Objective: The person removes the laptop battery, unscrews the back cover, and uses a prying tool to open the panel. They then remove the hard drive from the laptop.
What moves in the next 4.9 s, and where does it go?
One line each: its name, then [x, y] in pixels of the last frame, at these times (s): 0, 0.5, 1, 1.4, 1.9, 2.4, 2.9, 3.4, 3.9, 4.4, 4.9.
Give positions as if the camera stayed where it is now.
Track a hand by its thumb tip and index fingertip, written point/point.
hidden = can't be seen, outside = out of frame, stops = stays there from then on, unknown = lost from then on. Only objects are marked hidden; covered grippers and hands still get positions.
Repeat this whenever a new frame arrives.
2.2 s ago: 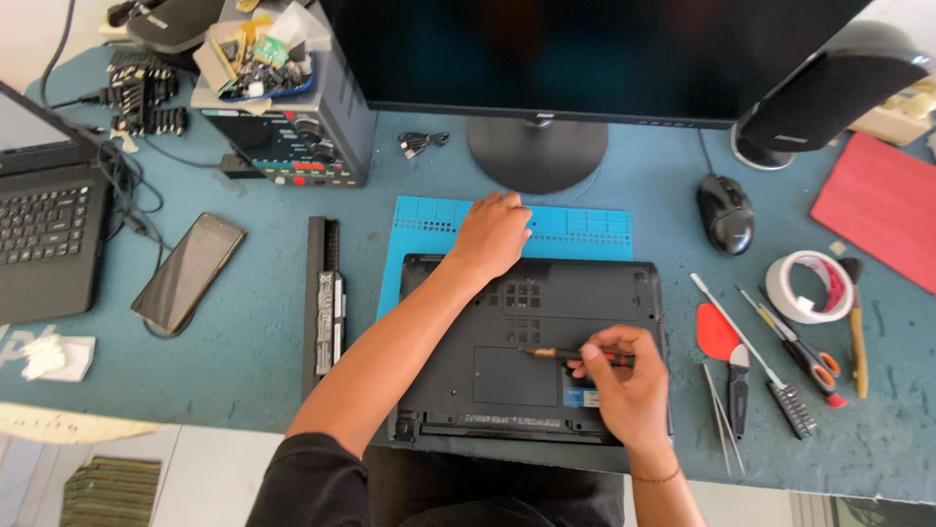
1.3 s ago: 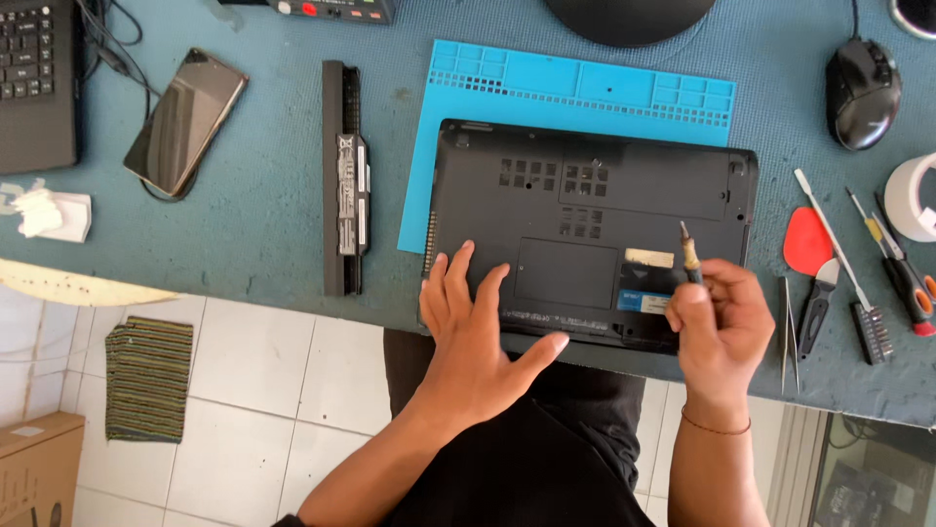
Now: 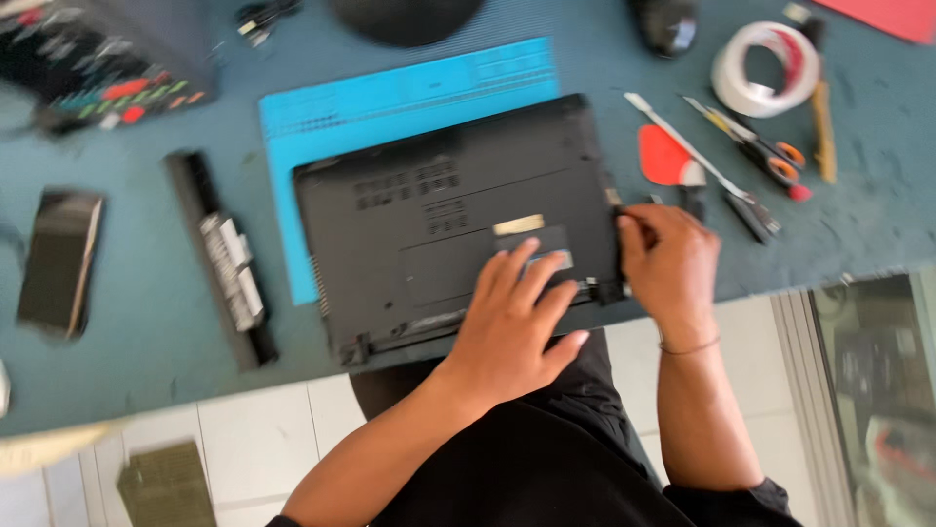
black-handled pry knife with short metal blade: [692, 195] [692, 195] [692, 203] [701, 212] [548, 257] [425, 227] [400, 223] [397, 208] [396, 214] [441, 280] [416, 319]
left hand: [584, 336]/[575, 286] [657, 268]/[664, 239] [660, 294]/[656, 276] [675, 285]/[672, 256] [444, 280]/[426, 267] [386, 288]/[372, 271] [383, 260]/[389, 255] [371, 262]/[380, 251] [383, 306]/[379, 269] [403, 319]/[388, 286] [411, 318]/[396, 306]
right hand: [624, 221]/[627, 215] [727, 248]/[737, 235] [687, 229]/[704, 217] [700, 229]/[718, 208] [558, 261]/[550, 247] [423, 219]/[413, 220] [397, 213]/[401, 219] [392, 197]/[380, 200] [371, 198]/[385, 193] [440, 276]/[459, 267] [419, 297]/[442, 310]

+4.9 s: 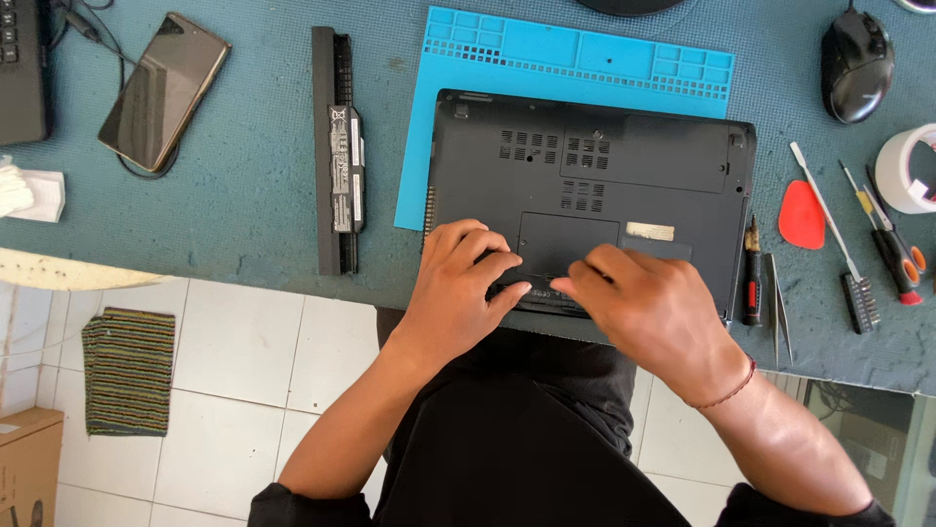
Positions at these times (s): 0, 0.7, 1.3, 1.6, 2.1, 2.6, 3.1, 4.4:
black-handled pry knife with short metal blade: [557, 288] [551, 297] [557, 305] [599, 302] [587, 299] [578, 306] [573, 289] [579, 208]
left hand: [523, 284]/[516, 267] [519, 281]/[510, 246] [511, 200]/[503, 225] [546, 241]/[528, 231] [526, 251]/[523, 231] [519, 250]/[529, 231] [526, 250]/[542, 237] [522, 251]/[513, 239]
right hand: [575, 269]/[591, 289] [551, 307]/[567, 319] [556, 324]/[568, 320] [592, 304]/[599, 295] [596, 308]/[590, 302] [579, 317]/[587, 334] [584, 295]/[572, 281] [591, 205]/[586, 217]

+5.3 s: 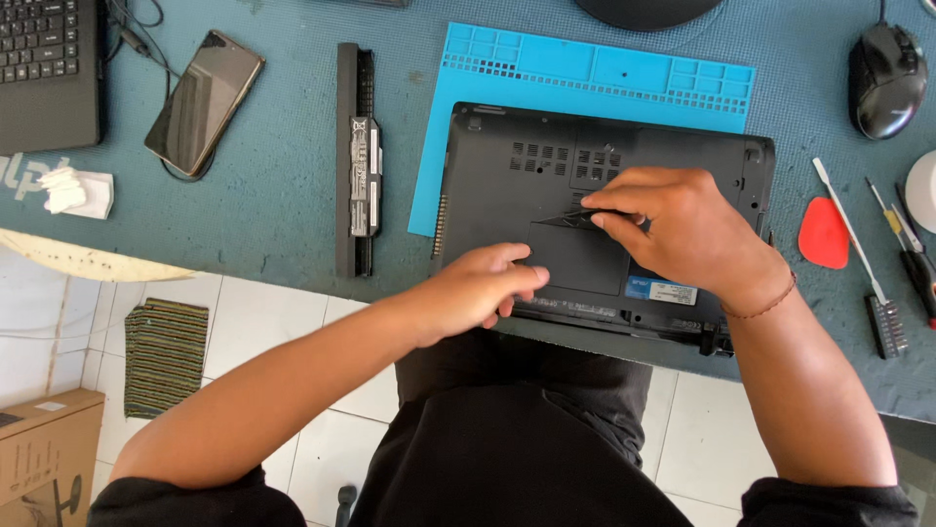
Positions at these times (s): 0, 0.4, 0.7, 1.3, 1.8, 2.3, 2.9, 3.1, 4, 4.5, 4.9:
black-handled pry knife with short metal blade: [588, 218] [580, 214] [577, 198] [611, 214] [600, 214] [599, 204] [629, 219] [625, 204] [611, 292] [578, 286] [570, 312]
left hand: [541, 273]/[529, 246] [517, 262]/[532, 254] [514, 253]/[528, 254] [511, 260]/[529, 253] [511, 260]/[529, 253] [514, 259]/[530, 253] [514, 259]/[530, 253] [515, 258]/[531, 254] [511, 254]/[529, 254] [511, 254]/[530, 254] [517, 252]/[524, 265]
right hand: [596, 217]/[585, 205] [585, 217]/[571, 207] [583, 191]/[568, 188] [653, 208]/[607, 206] [664, 205]/[593, 214] [607, 196]/[588, 192] [696, 221]/[628, 211] [643, 178]/[620, 201] [619, 295]/[623, 289] [638, 290]/[623, 303] [608, 332]/[595, 371]

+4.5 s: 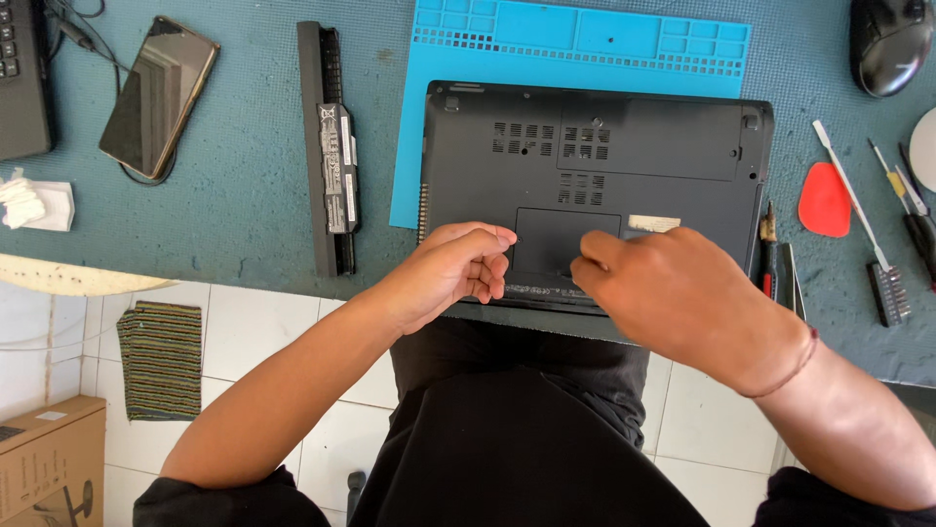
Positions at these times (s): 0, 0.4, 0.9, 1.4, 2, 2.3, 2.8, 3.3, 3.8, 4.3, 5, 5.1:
black-handled pry knife with short metal blade: [572, 274] [564, 302] [567, 287] [546, 267] [539, 277] [540, 281] [541, 290] [563, 292] [653, 235] [536, 199] [503, 171] [510, 169]
left hand: [499, 245]/[519, 242] [506, 243]/[514, 255] [511, 235]/[510, 255] [510, 238]/[511, 253] [501, 234]/[516, 242] [501, 233]/[518, 242] [493, 232]/[518, 242] [491, 240]/[517, 241] [493, 240]/[519, 240] [479, 261]/[472, 209] [501, 284]/[472, 228] [502, 284]/[474, 227]
right hand: [634, 275]/[619, 289] [605, 321]/[593, 363] [585, 284]/[587, 289] [602, 258]/[594, 271] [598, 282]/[587, 291] [570, 296]/[568, 302] [579, 314]/[553, 287] [620, 332]/[565, 286] [670, 249]/[646, 225] [563, 174]/[535, 206] [478, 220]/[502, 222] [487, 212]/[504, 215]

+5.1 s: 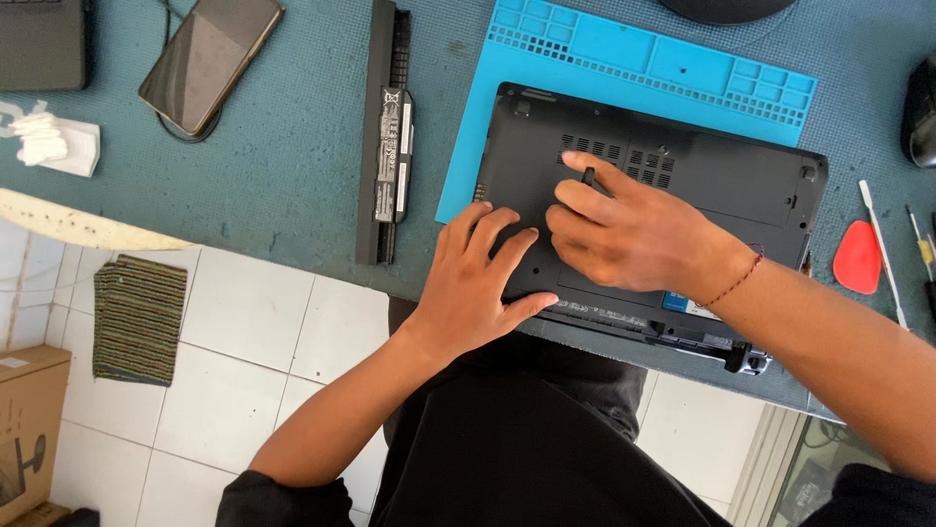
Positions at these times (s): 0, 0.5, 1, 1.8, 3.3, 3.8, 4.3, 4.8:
black-handled pry knife with short metal blade: [586, 183] [519, 188] [511, 169] [559, 246] hidden [652, 225] [647, 225] hidden
left hand: [551, 295]/[535, 235] [546, 277]/[517, 260] [571, 312]/[550, 300] [587, 303]/[561, 272] [590, 295]/[573, 234] [650, 279]/[602, 240] [626, 250]/[602, 224] [623, 249]/[599, 234]
right hand: [555, 222]/[571, 227] [566, 238]/[556, 243] [527, 238]/[546, 244] [547, 214]/[551, 220] [700, 261]/[687, 267] [657, 218]/[675, 231] [646, 219]/[677, 221] [672, 248]/[723, 258]

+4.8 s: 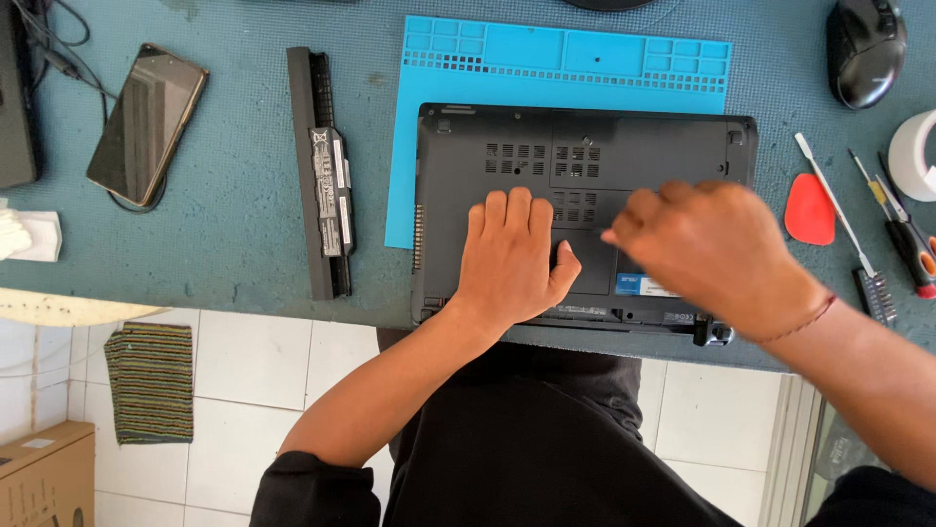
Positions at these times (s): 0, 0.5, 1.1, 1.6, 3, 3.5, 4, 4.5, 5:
black-handled pry knife with short metal blade: hidden hidden hidden hidden [609, 258] [649, 276] [635, 272] [673, 244] [698, 295]
left hand: [561, 245]/[534, 235] [561, 245]/[531, 232] [563, 243]/[532, 230] [577, 248]/[555, 234] [569, 232]/[562, 231] [570, 216]/[560, 226] [536, 211]/[531, 222] [526, 239]/[512, 242] [516, 254]/[539, 250]
right hand: [613, 235]/[662, 236] [676, 221]/[665, 260] [604, 219]/[664, 207] [591, 218]/[655, 202] [597, 298]/[597, 310] [646, 276]/[640, 286] [642, 278]/[645, 278] [686, 251]/[699, 274] [708, 300]/[706, 283]

